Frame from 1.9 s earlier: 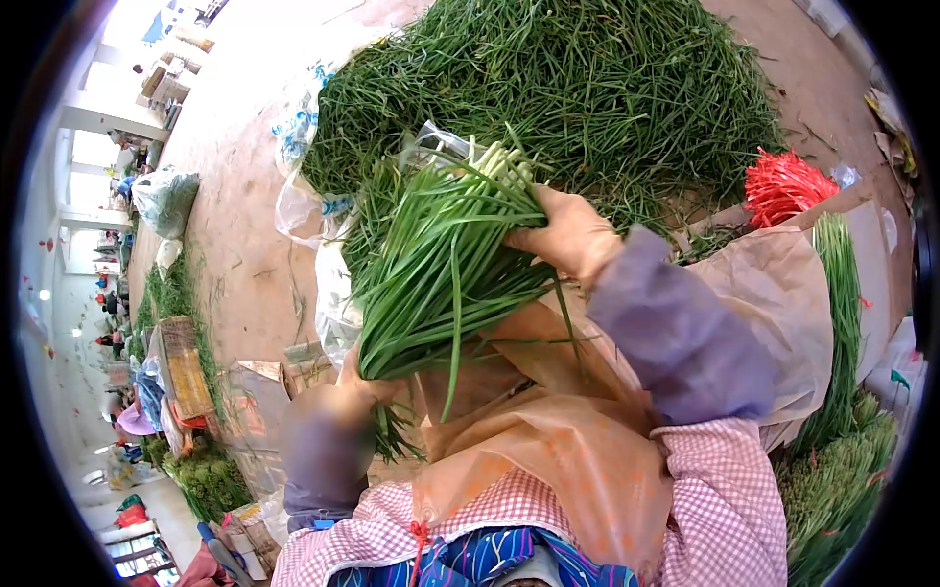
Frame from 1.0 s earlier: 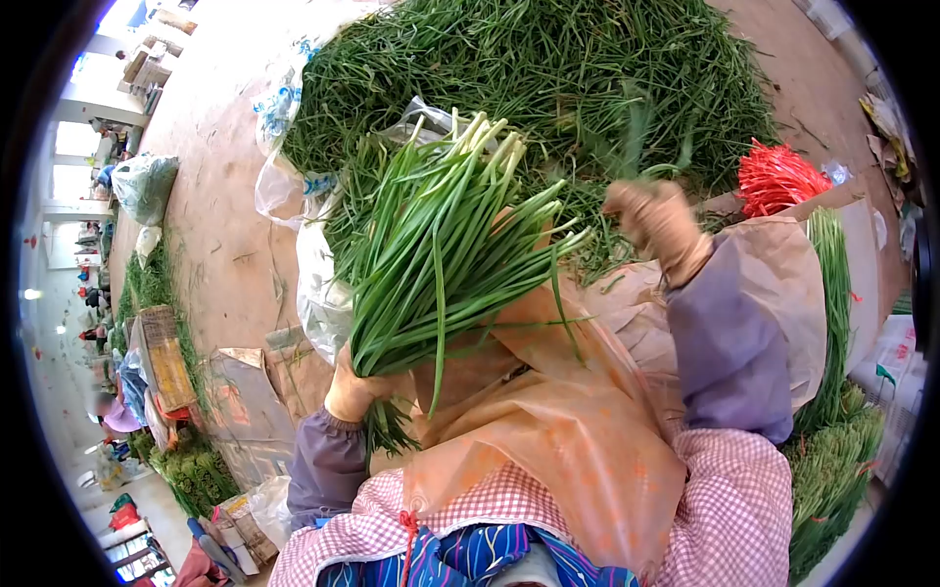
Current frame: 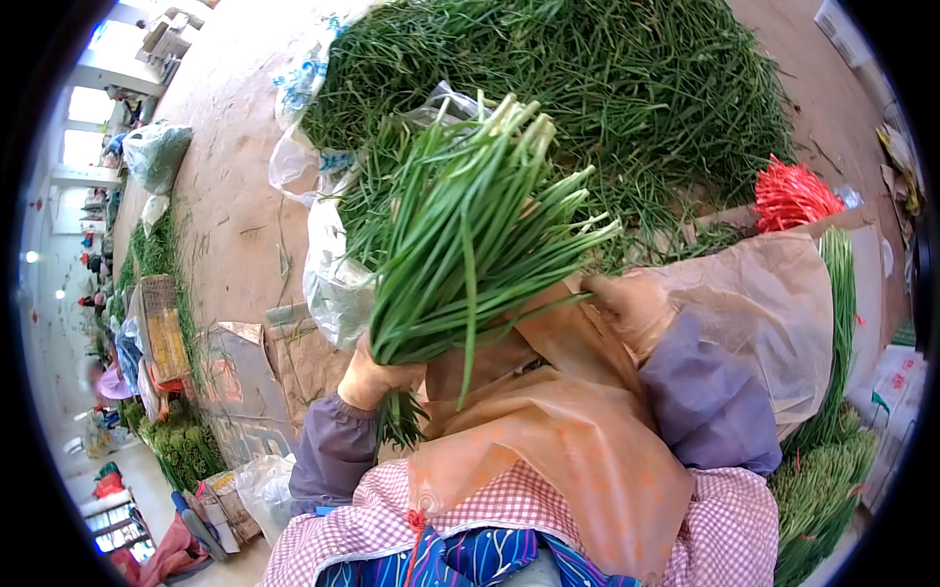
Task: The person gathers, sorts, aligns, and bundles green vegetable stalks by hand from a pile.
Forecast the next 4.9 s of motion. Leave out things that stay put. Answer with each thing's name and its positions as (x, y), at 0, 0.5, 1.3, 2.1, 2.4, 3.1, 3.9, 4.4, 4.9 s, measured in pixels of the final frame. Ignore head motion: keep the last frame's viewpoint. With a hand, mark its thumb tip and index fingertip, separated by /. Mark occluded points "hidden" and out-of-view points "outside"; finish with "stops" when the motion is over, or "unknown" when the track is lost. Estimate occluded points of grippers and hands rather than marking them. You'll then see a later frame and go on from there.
bunch of green garlic chives: (463, 247) (463, 251) (474, 256) (488, 267) (502, 272) (507, 272) (511, 277) (513, 287) (515, 296)
left hand: (422, 369)/(420, 330) (438, 358)/(418, 312) (436, 356)/(409, 286) (427, 358)/(409, 283) (428, 361)/(419, 285) (426, 360)/(428, 286) (426, 359)/(436, 280) (426, 359)/(441, 280) (425, 359)/(445, 282)
right hand: (594, 296)/(590, 278) (527, 258)/(534, 249) (555, 225)/(569, 208) (623, 200)/(632, 213) (608, 194)/(620, 181) (585, 161)/(573, 140) (596, 137)/(594, 142) (548, 178)/(541, 186) (613, 137)/(611, 106)

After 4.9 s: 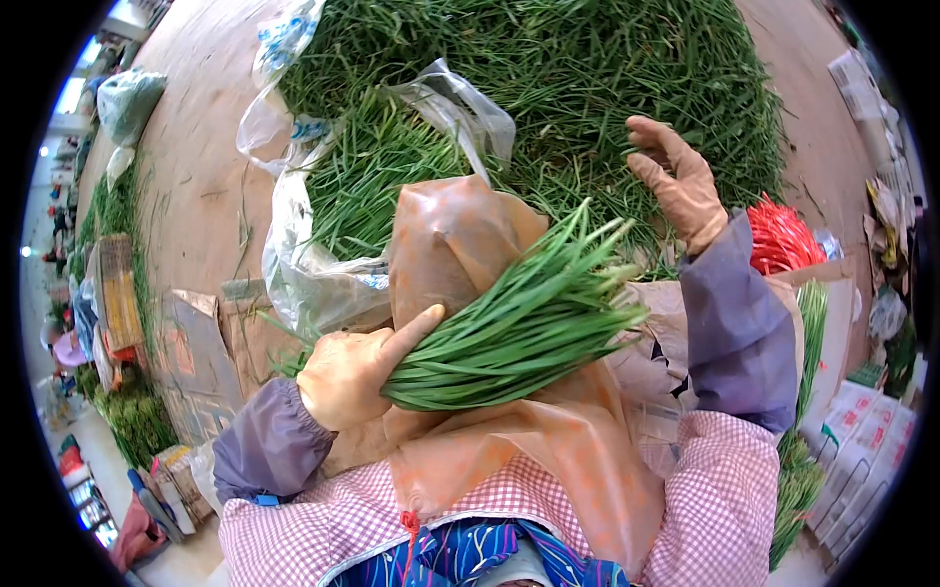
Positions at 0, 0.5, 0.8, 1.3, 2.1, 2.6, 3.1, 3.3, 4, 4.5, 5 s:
left hand: (403, 383)/(434, 305) (407, 386)/(421, 306) (411, 387)/(423, 307) (411, 389)/(424, 307) (414, 389)/(425, 322) (416, 391)/(423, 325) (419, 397)/(428, 332) (420, 396)/(428, 331) (415, 394)/(428, 330) (408, 397)/(426, 334) (414, 404)/(428, 332)
right hand: (632, 164)/(634, 129) (589, 238)/(578, 239) (672, 194)/(663, 193) (619, 270)/(619, 252) (643, 288)/(646, 267) (639, 252)/(632, 245) (582, 317)/(592, 289) (571, 312)/(575, 293) (624, 299)/(630, 264) (580, 298)/(580, 289) (640, 254)/(637, 254)

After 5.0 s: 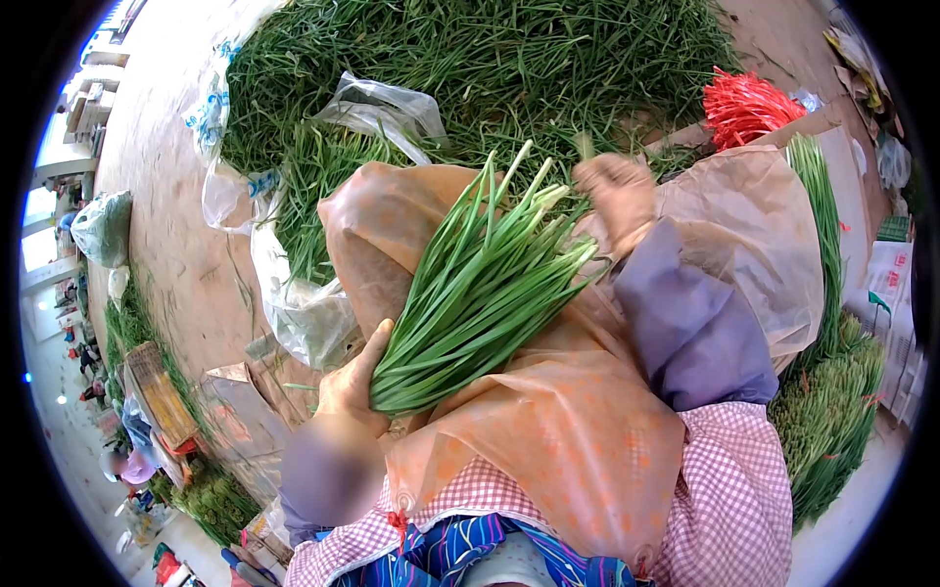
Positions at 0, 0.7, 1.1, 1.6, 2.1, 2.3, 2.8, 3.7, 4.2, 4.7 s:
bunch of green garlic chives: (473, 293) (348, 141) (430, 126) (479, 284) (508, 297) (517, 297) (514, 306) (498, 324) (522, 310) (523, 301)
left hand: (400, 393)/(382, 321) (264, 223)/(262, 141) (312, 289)/(296, 196) (405, 447)/(403, 380) (476, 291)/(447, 171) (518, 340)/(524, 225) (493, 307)/(531, 265) (477, 304)/(532, 273) (502, 320)/(528, 271) (505, 318)/(532, 269)
right hand: (580, 169)/(577, 171) (624, 117)/(614, 117) (508, 163)/(483, 179) (549, 132)/(460, 139) (597, 144)/(482, 148) (590, 138)/(481, 127) (692, 39)/(670, 24) (531, 258)/(539, 240) (684, 91)/(679, 84) (738, 110)/(685, 86)

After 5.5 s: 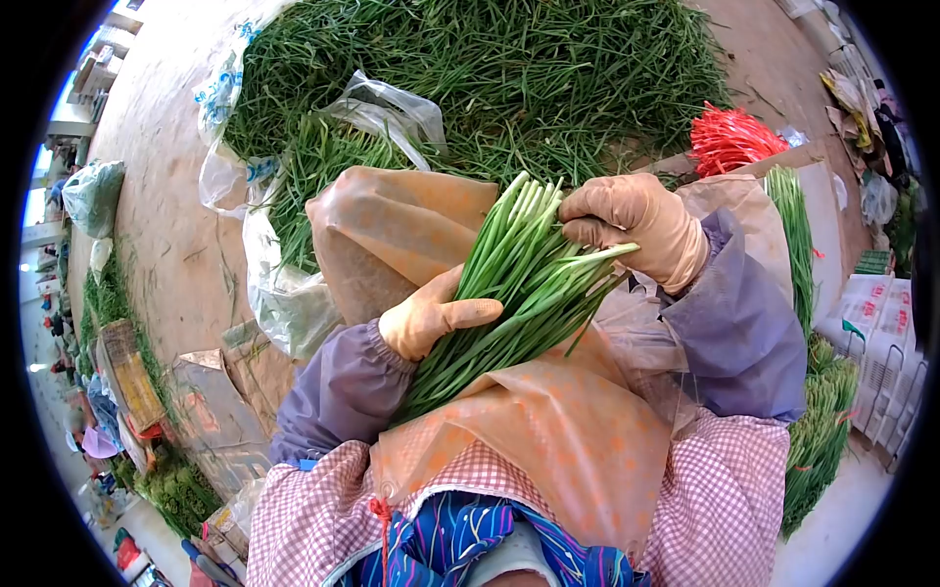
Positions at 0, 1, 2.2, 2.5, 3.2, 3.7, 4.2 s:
bunch of green garlic chives: (507, 293) (507, 308) (518, 295) (508, 299) (524, 296) (530, 296) (527, 303)
left hand: (502, 311)/(524, 266) (484, 304)/(533, 273) (506, 304)/(523, 268) (501, 297)/(524, 263) (522, 332)/(535, 271) (518, 337)/(531, 271) (527, 347)/(539, 273)
right hand: (571, 234)/(566, 215) (530, 255)/(534, 250) (639, 73)/(626, 72) (571, 271)/(554, 245) (650, 176)/(645, 169) (631, 181)/(591, 142) (597, 225)/(555, 170)

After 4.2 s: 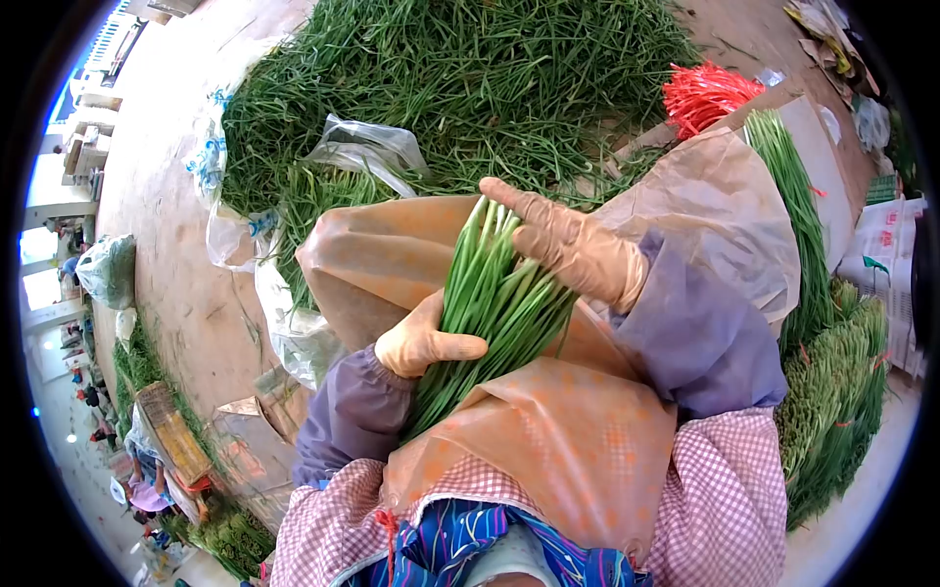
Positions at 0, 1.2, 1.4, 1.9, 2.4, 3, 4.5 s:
bunch of green garlic chives: (492, 308) (501, 316) (502, 314) (501, 309) (495, 309) (756, 163) hidden
left hand: (489, 350)/(509, 276) (472, 355)/(501, 293) (471, 354)/(497, 293) (477, 353)/(502, 285) (489, 375)/(516, 298) (571, 348)/(581, 310) (363, 210)/(337, 194)
right hand: (538, 220)/(501, 174) (659, 202)/(602, 209) (681, 171)/(650, 153) (656, 172)/(633, 144) (504, 330)/(464, 273) unknown

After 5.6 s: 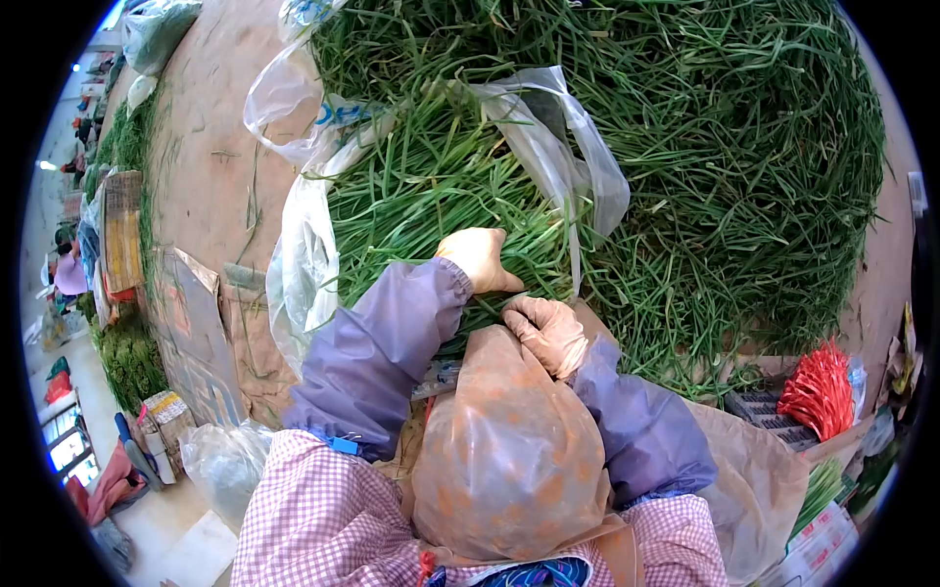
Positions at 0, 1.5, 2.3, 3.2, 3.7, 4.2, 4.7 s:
bunch of untrimmed garlic chives: (499, 291) (504, 264) (503, 285) (495, 279) (469, 303) (707, 276) (882, 408)
left hand: (516, 288)/(493, 251) (497, 323)/(490, 250) (481, 303)/(495, 272) (477, 262)/(478, 246) (486, 246)/(514, 244) (495, 311)/(504, 309) unknown
right hand: (510, 319)/(506, 314) (512, 245)/(542, 194) (476, 296)/(516, 217) (486, 263)/(515, 226) (453, 295)/(473, 256) (870, 267)/(865, 250) unknown

